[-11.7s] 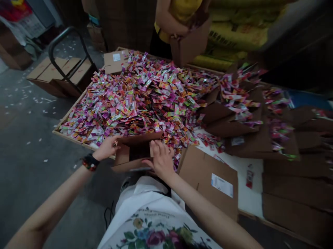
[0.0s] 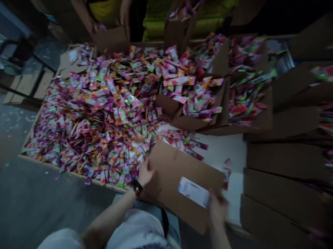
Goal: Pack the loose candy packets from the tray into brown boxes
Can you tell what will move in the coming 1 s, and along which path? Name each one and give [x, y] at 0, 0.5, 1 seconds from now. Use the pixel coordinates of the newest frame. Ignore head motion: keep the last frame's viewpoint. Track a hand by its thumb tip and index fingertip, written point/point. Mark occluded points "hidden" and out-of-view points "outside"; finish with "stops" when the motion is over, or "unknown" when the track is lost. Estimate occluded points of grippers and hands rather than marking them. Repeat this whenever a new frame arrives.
brown cardboard box: [182, 183] [61, 185] [50, 183]
left hand: [155, 169]/[150, 158] [21, 172]/[31, 167] [23, 177]/[34, 164]
right hand: [218, 193]/[225, 191] [91, 192]/[101, 187] [74, 178]/[92, 168]

